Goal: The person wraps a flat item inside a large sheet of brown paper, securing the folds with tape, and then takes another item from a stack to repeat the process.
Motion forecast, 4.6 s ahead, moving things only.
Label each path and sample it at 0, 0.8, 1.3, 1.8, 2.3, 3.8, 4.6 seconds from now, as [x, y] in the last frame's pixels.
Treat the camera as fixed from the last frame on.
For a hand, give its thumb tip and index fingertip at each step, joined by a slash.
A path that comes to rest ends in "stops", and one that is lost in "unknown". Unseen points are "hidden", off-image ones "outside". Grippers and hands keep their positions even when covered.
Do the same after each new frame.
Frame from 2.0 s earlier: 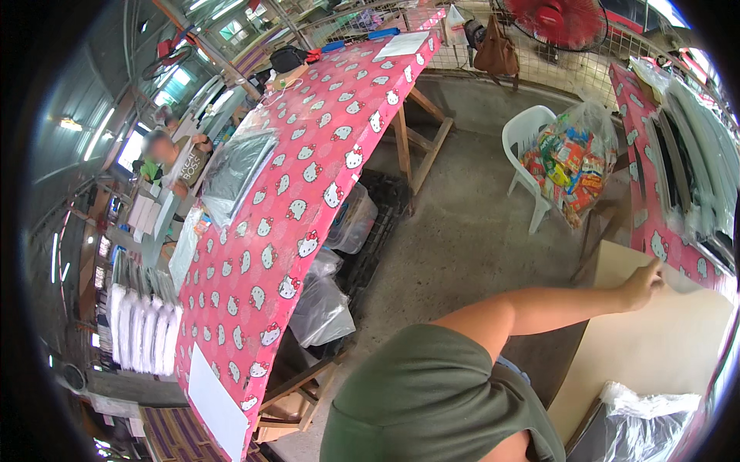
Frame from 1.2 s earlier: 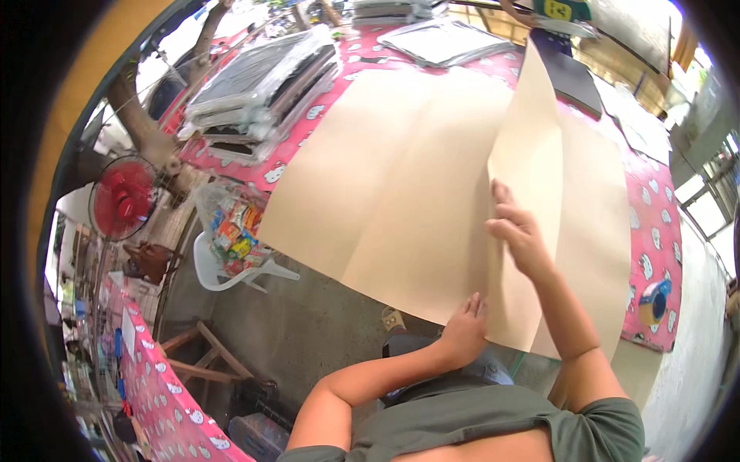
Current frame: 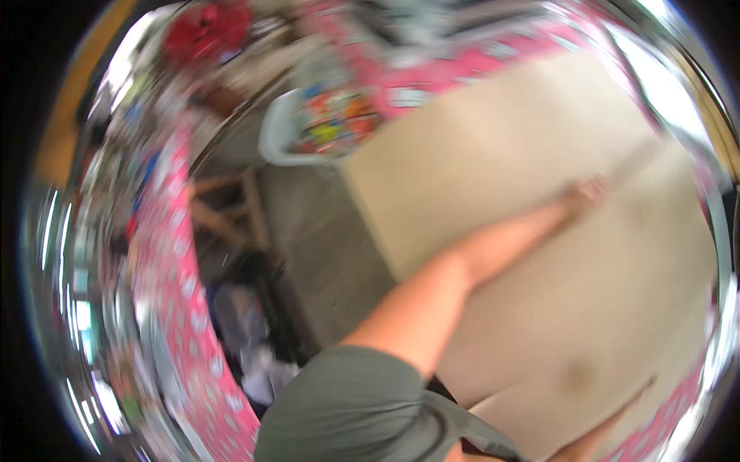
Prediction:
brown paper wrapping sheet (parcel): [567, 312] [592, 285] [596, 253] [605, 218] [618, 254] [604, 283] [624, 282]
left hand: [596, 192]/[601, 184] [571, 264]/[556, 230] [595, 298]/[609, 265] [606, 298]/[616, 272] [636, 297]/[646, 266] [609, 288]/[623, 254] [611, 180]/[596, 171]
right hand: [665, 348]/[660, 329] [691, 276]/[695, 256] [594, 309]/[625, 273] [623, 286]/[621, 293] [634, 293]/[631, 294] [621, 298]/[620, 307] [592, 285]/[599, 303]

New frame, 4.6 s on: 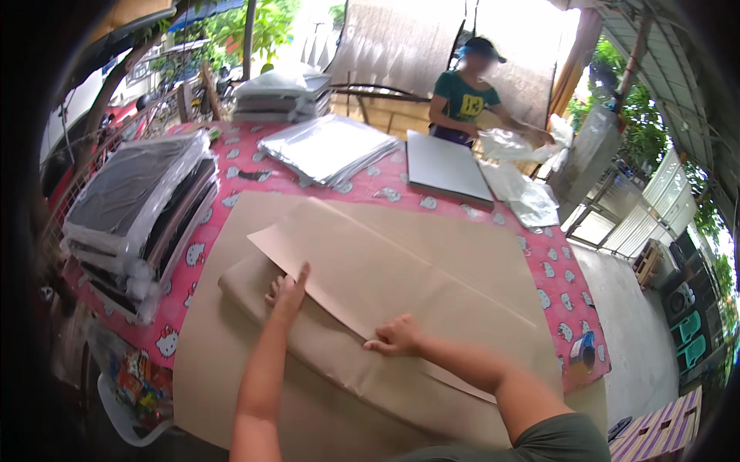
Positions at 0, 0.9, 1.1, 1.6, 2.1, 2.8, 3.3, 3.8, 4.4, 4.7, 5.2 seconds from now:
brown paper wrapping sheet (parcel): [387, 312] [394, 322] [379, 330] [373, 340] [384, 339] [390, 334] [401, 335] [383, 342] [398, 326] [391, 333] [375, 317]
blue tape dispenser: [583, 353] [588, 353] [585, 342] [357, 313] [404, 365] [583, 383] [559, 317] [564, 323] stops
left hand: [311, 277]/[300, 280] [299, 281]/[283, 281] [281, 279]/[253, 267] [312, 278]/[303, 272] [304, 273]/[297, 267] [309, 272]/[302, 267] [407, 372]/[400, 345] [347, 392]/[334, 390] [312, 352]/[307, 362] [307, 368]/[299, 383] [301, 246]/[289, 250]
right hand: [367, 345]/[390, 342] [563, 356]/[585, 335] [571, 351]/[586, 332] [387, 310]/[378, 268] [424, 363]/[411, 332] [577, 370]/[569, 374] [546, 335]/[560, 313] [457, 286]/[455, 290] [478, 351]/[477, 349] [477, 352]/[479, 353] [426, 238]/[430, 238]

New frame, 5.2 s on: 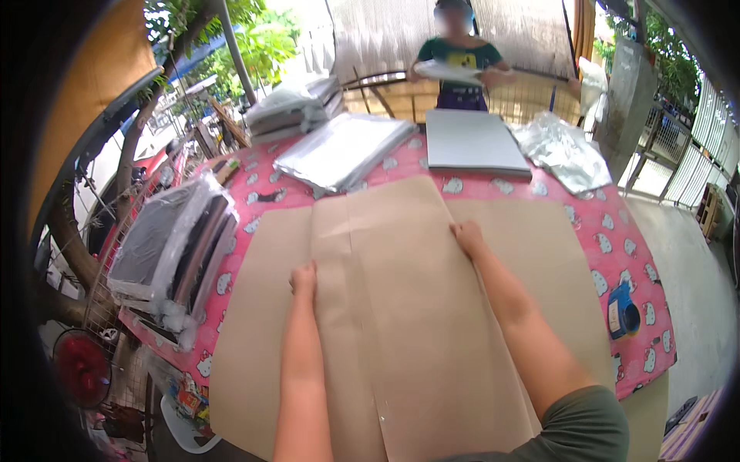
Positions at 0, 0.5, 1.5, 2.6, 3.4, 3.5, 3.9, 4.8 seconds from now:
brown paper wrapping sheet (parcel): [405, 323] [402, 344] [400, 383] [410, 395] [410, 395] [410, 395] [400, 388] [409, 377]
left hand: [316, 263]/[309, 268] [380, 420]/[376, 383] [385, 418]/[400, 390] [325, 434]/[348, 442] outside [318, 424]/[326, 424] [382, 425]/[370, 402] [410, 426]/[400, 386]
right hand: [448, 231]/[455, 230] [506, 445]/[532, 404] outside/[353, 459] [547, 387]/[538, 398] [519, 450]/[527, 456] [501, 390]/[503, 388] [454, 422]/[448, 378] [490, 405]/[476, 374]

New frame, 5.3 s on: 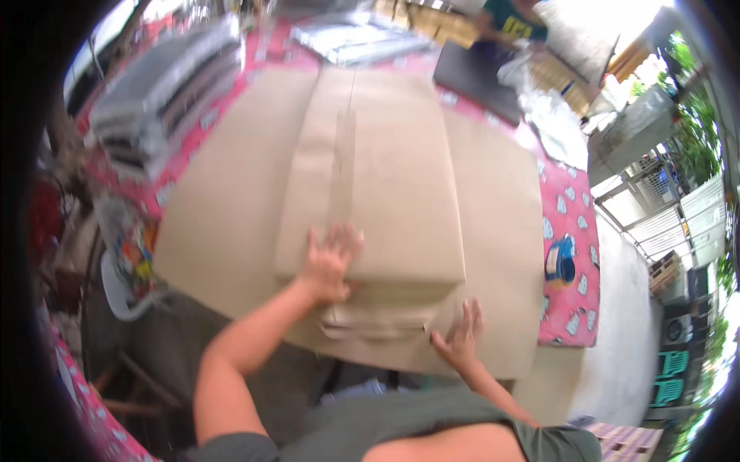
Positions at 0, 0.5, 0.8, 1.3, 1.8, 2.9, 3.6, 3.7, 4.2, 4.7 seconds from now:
brown paper wrapping sheet (parcel): [372, 196] [369, 182] [367, 180] [364, 197] [366, 204] [372, 236] [369, 230] [387, 219] [368, 206] [352, 190]
blue tape dispenser: [561, 262] [561, 262] [561, 262] [561, 262] [561, 262] [340, 226] [493, 266] [497, 252] [560, 262] [546, 277]
left hand: [352, 289]/[358, 237] [305, 286]/[320, 247] [309, 289]/[307, 266] [316, 262]/[295, 249] [320, 260]/[266, 253] [320, 253]/[264, 246] [302, 255]/[248, 249] [325, 237]/[300, 196] [366, 231]/[347, 203] [469, 284]/[470, 277]
right hand: [444, 332]/[467, 304] [426, 288]/[425, 282] [433, 272]/[432, 267] [420, 256]/[441, 251] [320, 245]/[334, 208] [356, 229]/[326, 193] [505, 264]/[477, 247] [492, 245]/[472, 238] [549, 272]/[565, 254] [350, 171]/[349, 152]

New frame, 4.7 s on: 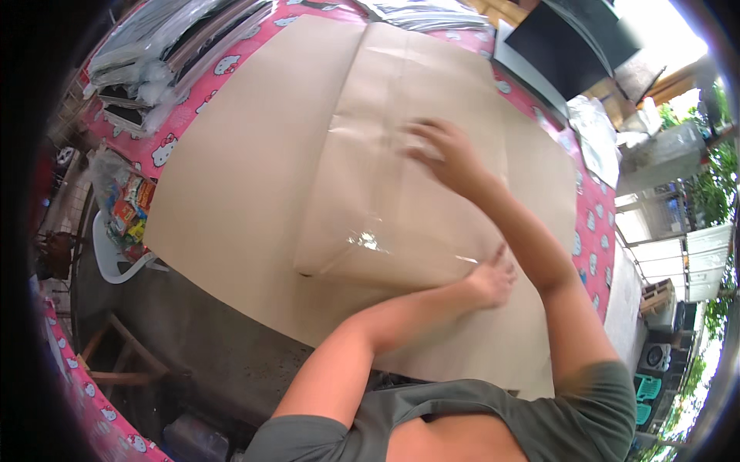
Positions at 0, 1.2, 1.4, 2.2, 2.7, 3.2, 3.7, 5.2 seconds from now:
brown paper wrapping sheet (parcel): [399, 173] [399, 199] [405, 189] [394, 177] [401, 173] [394, 181] [401, 176] [381, 177]
left hand: [501, 295]/[501, 285] [355, 206]/[352, 169] [389, 299]/[420, 256] [323, 231]/[336, 200] [319, 214]/[297, 166] [348, 281]/[354, 279] [321, 200]/[325, 215] [314, 223]/[325, 174]
right hand: [407, 153]/[408, 129] [495, 297]/[507, 269] [499, 265]/[514, 243] [349, 269]/[367, 248] [502, 216]/[520, 201] [482, 286]/[475, 280] [485, 197]/[479, 202] [354, 224]/[355, 162]

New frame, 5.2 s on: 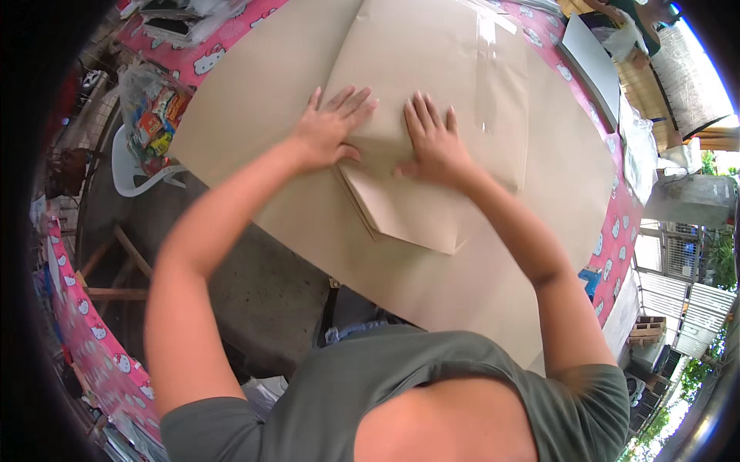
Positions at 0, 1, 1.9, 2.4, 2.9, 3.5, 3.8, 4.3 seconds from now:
brown paper wrapping sheet (parcel): [434, 121] [435, 115] [425, 84] [422, 78] [433, 80] [417, 73] [416, 85] [398, 84]
blue tape dispenser: [590, 282] [590, 282] [590, 282] [590, 282] [590, 282] [590, 282] [585, 290] [582, 231]
left hand: [355, 154]/[378, 106] [388, 153]/[415, 104] [334, 142]/[354, 103] [376, 137]/[361, 121] [384, 118]/[338, 73] [324, 89]/[287, 46] [314, 82]/[280, 52] [321, 80]/[262, 63]
right hand: [396, 161]/[411, 101] [489, 187]/[508, 151] [484, 181]/[485, 159] [482, 158]/[492, 147] [406, 102]/[434, 59] [507, 142]/[489, 128] [566, 277]/[597, 278] [587, 228]/[599, 215]

